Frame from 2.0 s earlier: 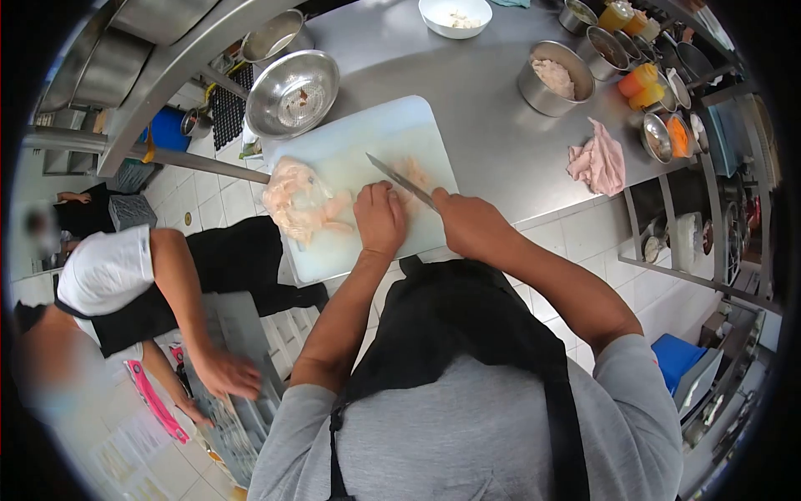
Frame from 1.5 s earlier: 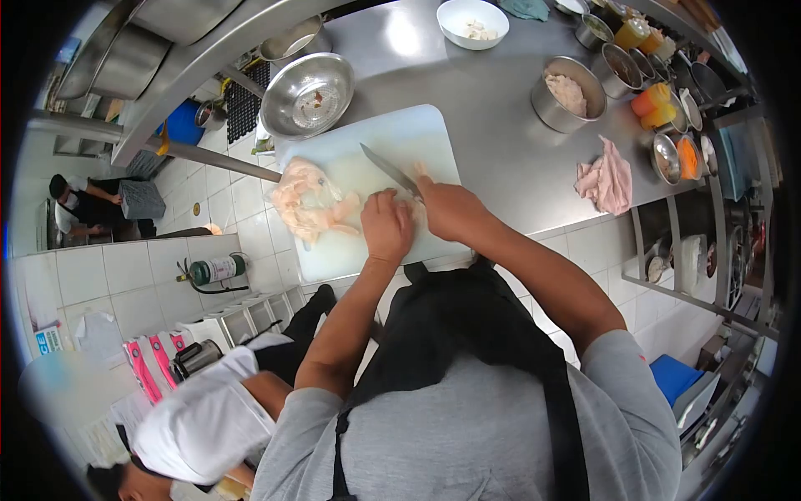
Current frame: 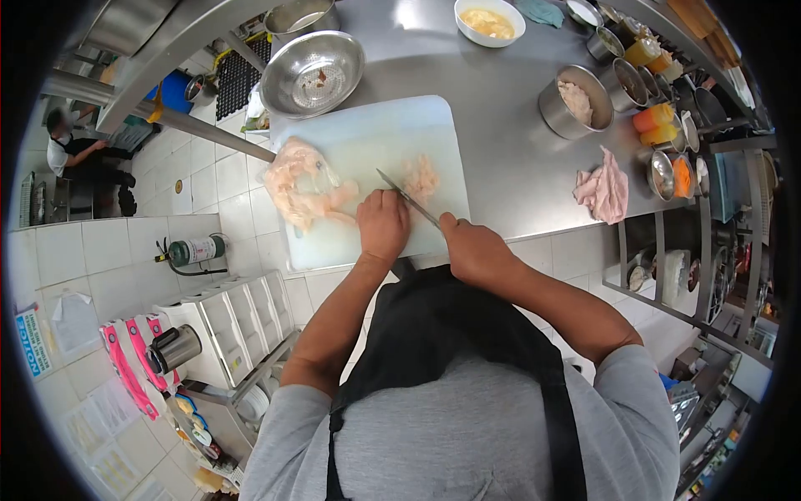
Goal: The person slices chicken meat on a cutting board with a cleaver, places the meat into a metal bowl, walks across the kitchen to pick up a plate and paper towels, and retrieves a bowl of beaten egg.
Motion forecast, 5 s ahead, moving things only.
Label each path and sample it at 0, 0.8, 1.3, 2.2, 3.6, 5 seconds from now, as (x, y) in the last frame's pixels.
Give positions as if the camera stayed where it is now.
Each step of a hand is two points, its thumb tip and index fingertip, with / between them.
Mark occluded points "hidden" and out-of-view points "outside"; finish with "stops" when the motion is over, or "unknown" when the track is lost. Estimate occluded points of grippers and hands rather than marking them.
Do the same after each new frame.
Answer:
steel cleaver: (414, 204) (410, 205) (402, 197) (395, 181) (393, 203) (386, 209)
left hand: (400, 202)/(396, 198) (398, 207)/(396, 199) (392, 209)/(391, 200) (401, 219)/(396, 203) (395, 235)/(390, 215) (387, 237)/(382, 222)
right hand: (459, 248)/(455, 234) (453, 246)/(447, 231) (445, 238)/(440, 221) (430, 213)/(425, 196) (434, 241)/(428, 221) (430, 245)/(420, 225)

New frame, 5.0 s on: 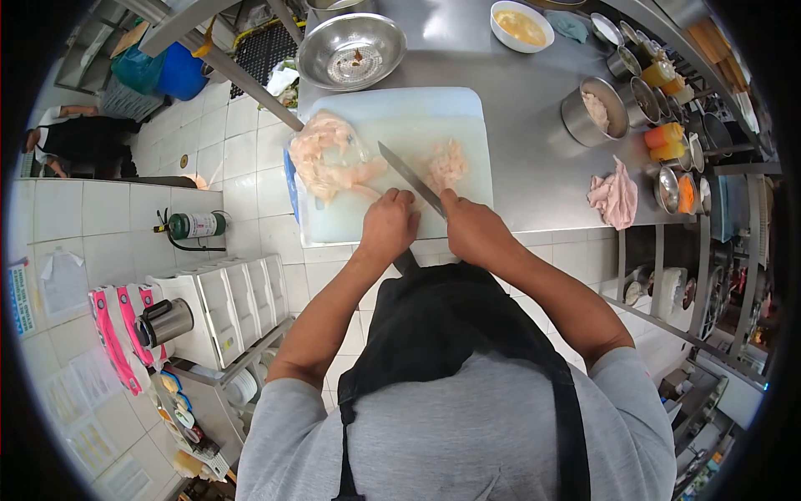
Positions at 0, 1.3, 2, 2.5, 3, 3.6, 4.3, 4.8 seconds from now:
steel cleaver: (418, 185) (461, 165) (451, 144) (446, 175) (499, 179) (441, 216) (633, 165) (624, 206)
sliced chicken pieces: (447, 167) (447, 167) (432, 168) (454, 152) (454, 152) (419, 168) (631, 94) (597, 111)
left hand: (413, 216)/(409, 200) (397, 157)/(422, 164) (398, 154)/(432, 159) (444, 215)/(428, 179) (463, 185)/(427, 144) (437, 167)/(401, 148) (657, 99)/(656, 79) (637, 71)/(628, 80)
right hand: (459, 225)/(450, 205) (476, 178)/(478, 184) (463, 162)/(469, 167) (490, 196)/(483, 185) (507, 199)/(510, 200) (444, 227)/(452, 226) (644, 195)/(650, 188) (639, 227)/(634, 223)

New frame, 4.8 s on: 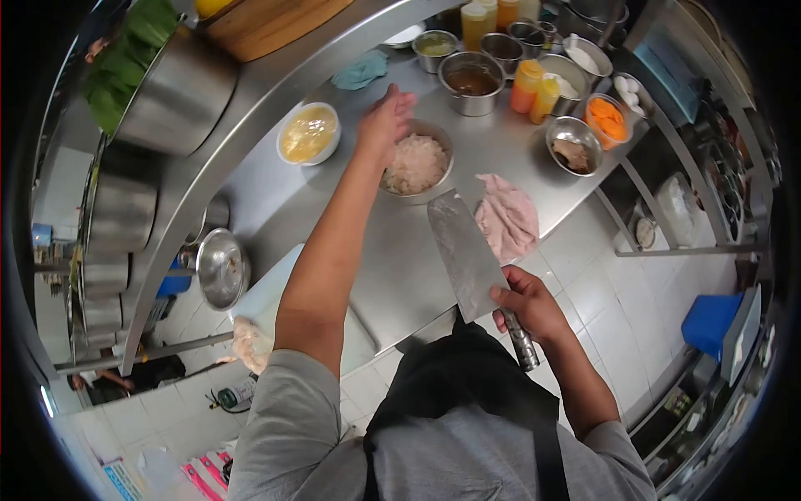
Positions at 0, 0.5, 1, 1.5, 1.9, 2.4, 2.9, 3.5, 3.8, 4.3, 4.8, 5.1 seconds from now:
steel cleaver: (473, 266) (325, 310) (305, 317) stops
white plate: hidden hidden hidden (324, 497) (324, 497) (324, 497) (335, 500) outside outside outside stops
left hand: (395, 87)/(408, 97) (217, 318)/(242, 292) (325, 447)/(336, 428) (390, 469)/(405, 466) (423, 498)/(433, 490) (458, 492)/(466, 480) (472, 499)/(479, 486) outside/(458, 499) outside/(457, 497) outside (411, 500)/(422, 494) (361, 463)/(366, 458)
right hand: (491, 290)/(488, 285) (361, 336)/(345, 323) (353, 380)/(339, 366) (340, 420)/(350, 415) (321, 464)/(326, 463) (344, 499)/(344, 494) (320, 489)/(319, 485) (318, 490)/(318, 485) (343, 500)/(339, 491) outside (287, 489)/(284, 486) (231, 437)/(222, 426)

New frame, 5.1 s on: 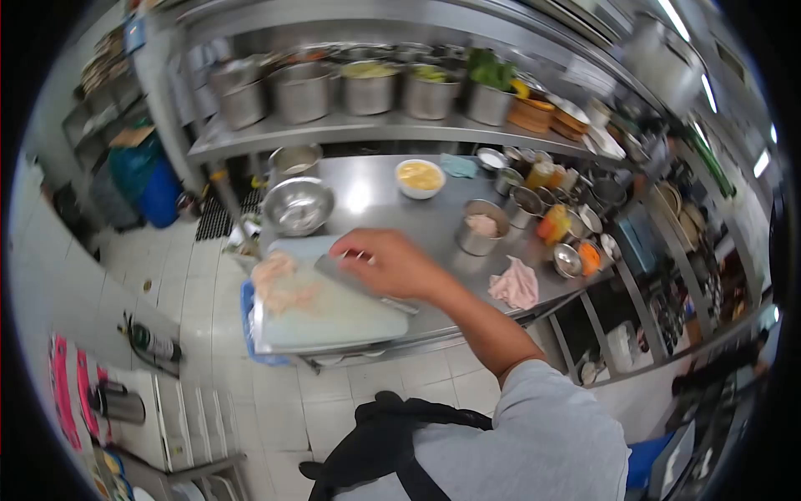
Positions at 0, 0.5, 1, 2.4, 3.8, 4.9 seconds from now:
white paper towel: hidden (623, 135) (611, 135) hidden outside outside
left hand: (290, 468)/(290, 470) (327, 395)/(322, 398) (369, 377)/(365, 383) outside outside outside
right hand: (344, 264)/(336, 253) (588, 176)/(586, 173) (617, 137)/(617, 139) (597, 77)/(631, 68) outside (429, 218)/(424, 217)

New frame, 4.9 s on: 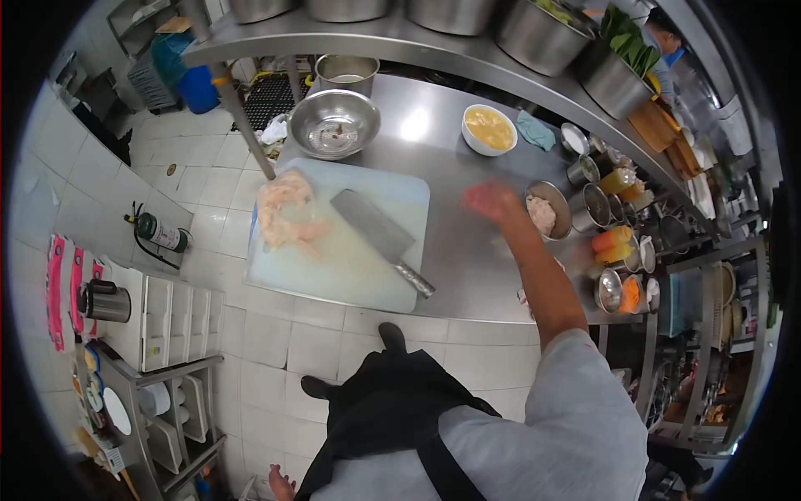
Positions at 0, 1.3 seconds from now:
left hand: (271, 460)/(278, 459) (316, 473)/(322, 480)
right hand: (484, 181)/(479, 177) (495, 151)/(488, 146)

